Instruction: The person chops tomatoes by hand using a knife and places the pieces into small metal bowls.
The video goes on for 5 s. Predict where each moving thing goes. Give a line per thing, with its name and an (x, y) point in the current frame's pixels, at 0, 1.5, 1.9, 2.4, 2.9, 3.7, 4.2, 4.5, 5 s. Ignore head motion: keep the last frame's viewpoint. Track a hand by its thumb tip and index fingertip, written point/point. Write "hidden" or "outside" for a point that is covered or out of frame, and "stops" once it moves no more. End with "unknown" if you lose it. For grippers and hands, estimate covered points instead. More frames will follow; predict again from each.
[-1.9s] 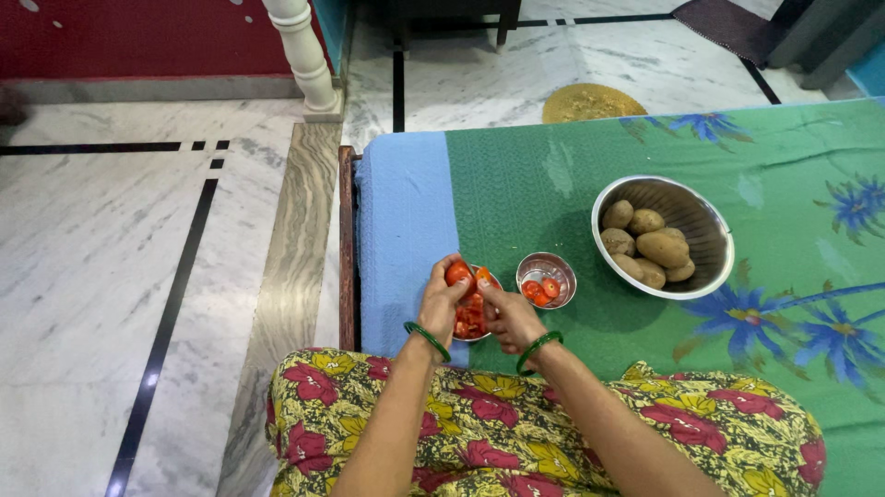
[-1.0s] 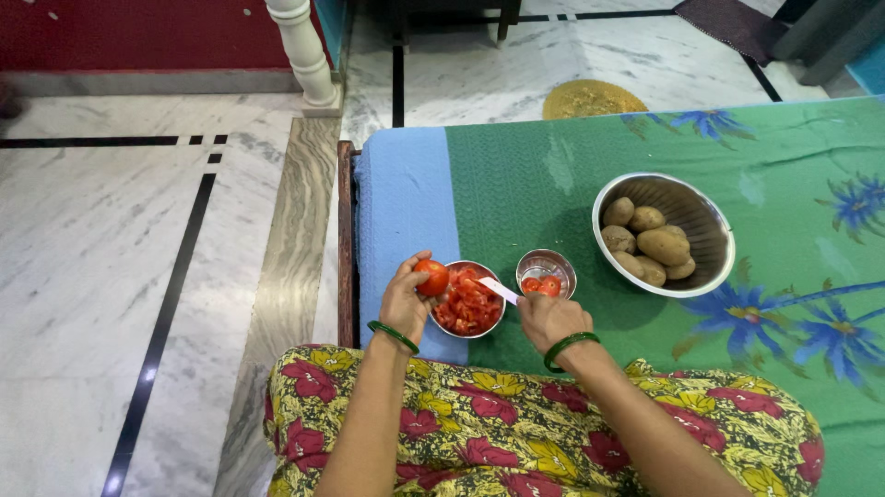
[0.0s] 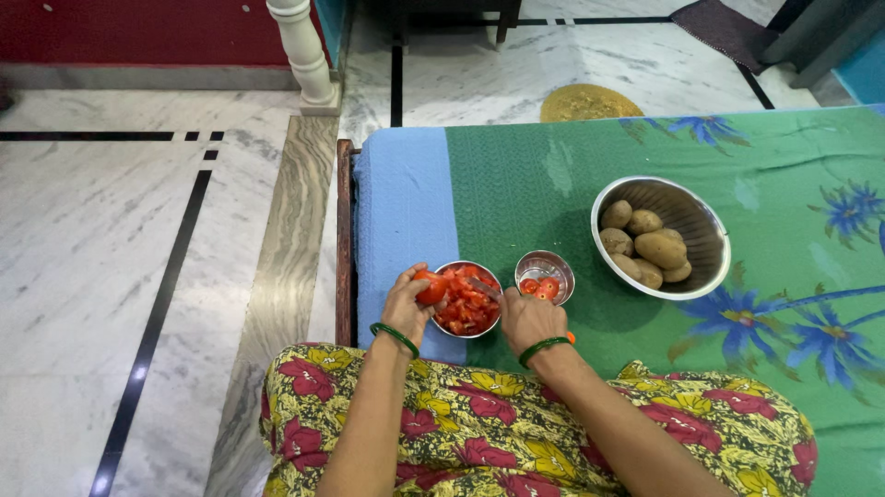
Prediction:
small knife with orange handle: (507, 301) hidden (494, 292) (496, 296) (493, 293) (486, 289) (476, 288) (464, 289) (469, 284)
red tomato: (430, 287) (452, 278) (447, 285) (451, 288) (436, 280) (456, 286) (458, 290) (446, 281) (449, 285)
left hand: (423, 281)/(426, 267) (450, 270)/(456, 257) (448, 275)/(452, 262) (449, 280)/(449, 271) (431, 268)/(440, 263) (443, 272)/(458, 269) (453, 273)/(466, 261) (449, 274)/(451, 267) (447, 276)/(461, 269)
right hand: (501, 295)/(514, 303) (464, 276)/(483, 318) (462, 282)/(477, 296) (466, 279)/(469, 284) (484, 260)/(486, 271) (462, 302)/(472, 281) (458, 299)/(478, 296) (465, 286)/(461, 310) (455, 295)/(476, 308)

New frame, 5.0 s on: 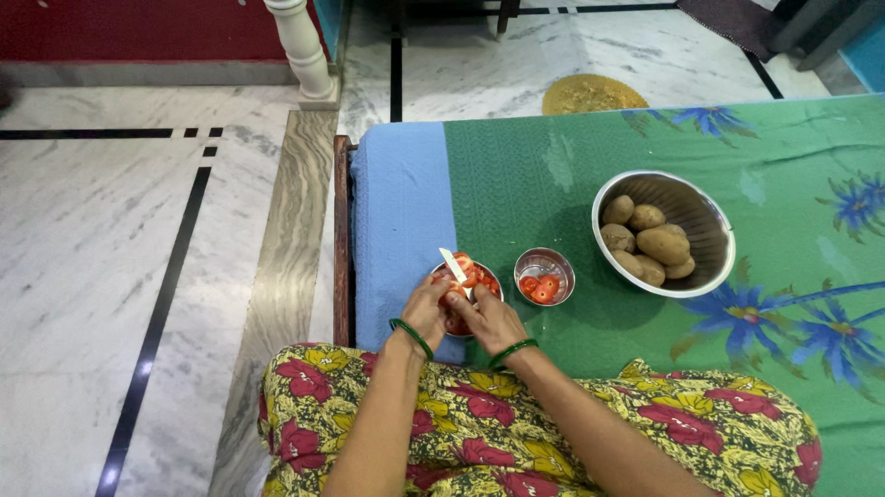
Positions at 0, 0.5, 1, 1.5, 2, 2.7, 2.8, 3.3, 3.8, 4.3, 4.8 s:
left hand: (444, 278)/(459, 270) (449, 275)/(451, 267) (445, 281)/(437, 270) (451, 289)/(454, 284) (456, 276)/(455, 284) (453, 284)/(457, 282) (453, 282)/(453, 282) (451, 284)/(456, 283) (455, 276)/(458, 281) (451, 281)/(460, 277) (456, 277)/(448, 273)

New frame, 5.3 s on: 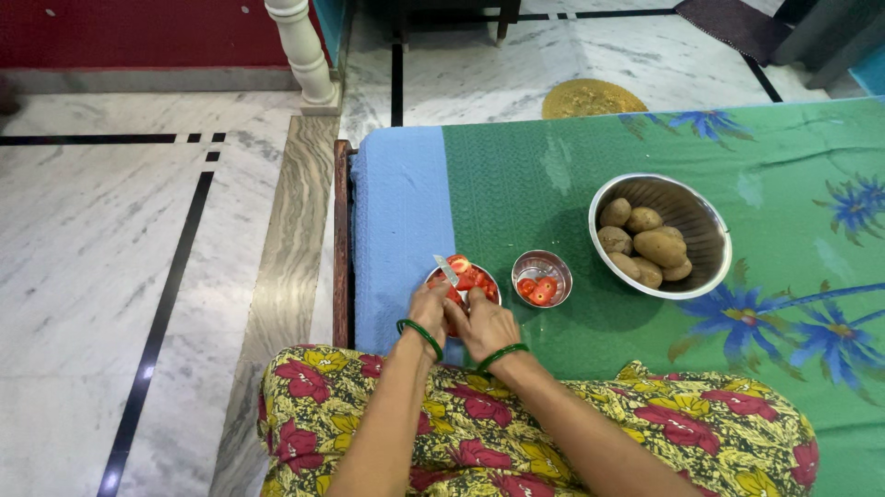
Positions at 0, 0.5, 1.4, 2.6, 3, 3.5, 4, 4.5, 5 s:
left hand: (446, 279)/(458, 272) (448, 278)/(457, 273) (439, 268)/(438, 280) (454, 279)/(459, 283) (450, 287)/(455, 295) (454, 272)/(458, 282) (454, 284)/(458, 283) (450, 276)/(442, 279) (445, 284)/(452, 282)
right hand: (447, 302)/(472, 309) (451, 300)/(476, 304) (461, 288)/(466, 321) (453, 297)/(447, 318) (443, 306)/(465, 310) (447, 301)/(448, 318) (448, 303)/(470, 312) (456, 294)/(458, 328) (461, 290)/(469, 322)

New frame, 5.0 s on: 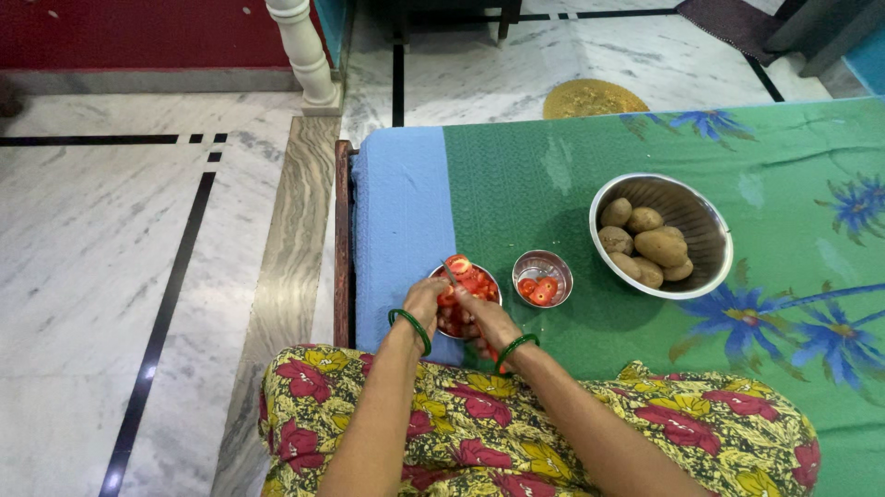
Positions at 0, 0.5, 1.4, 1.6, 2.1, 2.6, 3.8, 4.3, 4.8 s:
small knife with orange handle: (466, 306) (464, 293) (454, 287) (446, 286) (471, 304) (471, 293) (462, 288) (451, 291) (465, 291)
right hand: (461, 289)/(468, 321) (456, 297)/(475, 319) (456, 308)/(469, 309) (458, 304)/(460, 322) (471, 286)/(476, 318) (450, 302)/(470, 305) (446, 303)/(470, 305) (456, 293)/(458, 318) (454, 298)/(474, 305)

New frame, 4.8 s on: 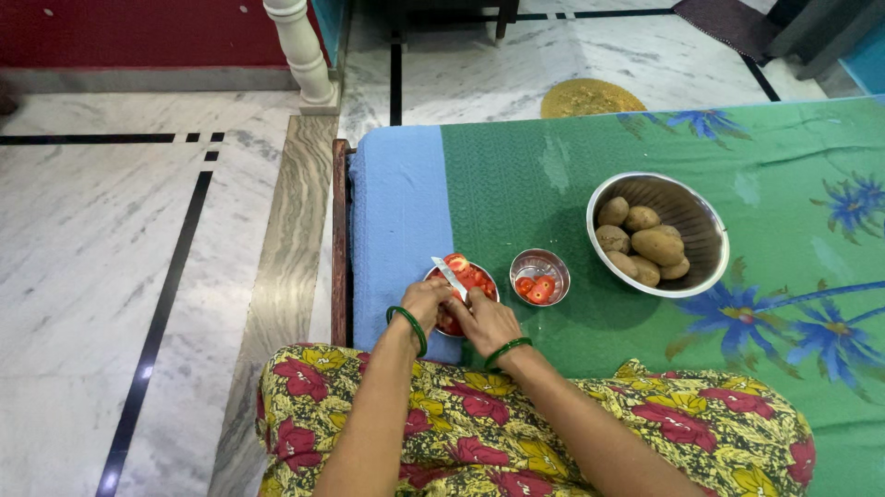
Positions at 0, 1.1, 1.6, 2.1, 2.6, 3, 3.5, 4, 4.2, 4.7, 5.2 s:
small knife with orange handle: (463, 293) (469, 306) (483, 283) (483, 285) (467, 296) (466, 290) (463, 299) (451, 292) (457, 299) (466, 319) (476, 340)
left hand: (450, 289)/(458, 288) (439, 286)/(445, 273) (430, 286)/(437, 275) (430, 289)/(437, 278) (437, 284)/(448, 276) (441, 284)/(452, 273) (442, 284)/(447, 278) (448, 288)/(452, 282) (445, 298)/(445, 281) (446, 303)/(445, 291) (443, 296)/(436, 285)
right hand: (452, 299)/(472, 307) (465, 287)/(478, 320) (461, 298)/(477, 288) (464, 300)/(479, 294) (449, 301)/(467, 300) (455, 292)/(466, 312) (449, 298)/(459, 319) (457, 298)/(456, 316) (460, 295)/(454, 318) (456, 284)/(457, 319) (458, 289)/(463, 320)

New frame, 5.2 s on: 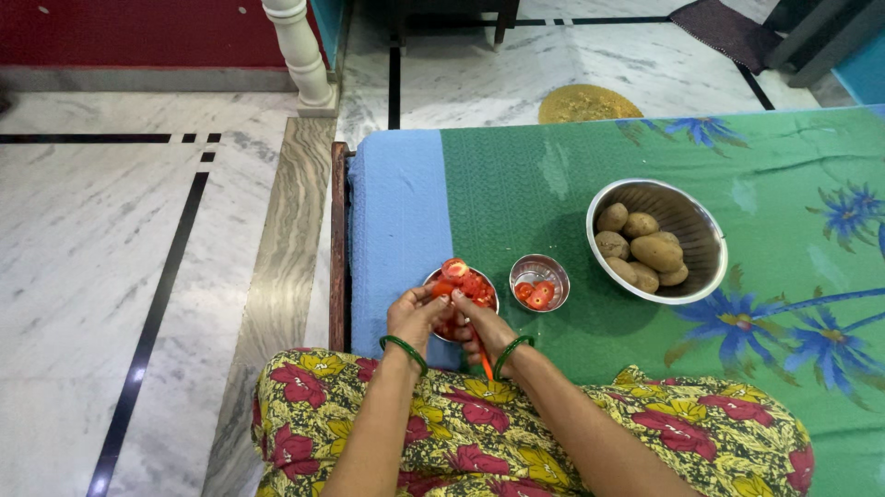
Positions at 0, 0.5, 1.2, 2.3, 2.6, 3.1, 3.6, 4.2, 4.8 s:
small knife with orange handle: (477, 342) (471, 328) (463, 308) (463, 307) (474, 333) (473, 330) (471, 329) (461, 312) (470, 328)

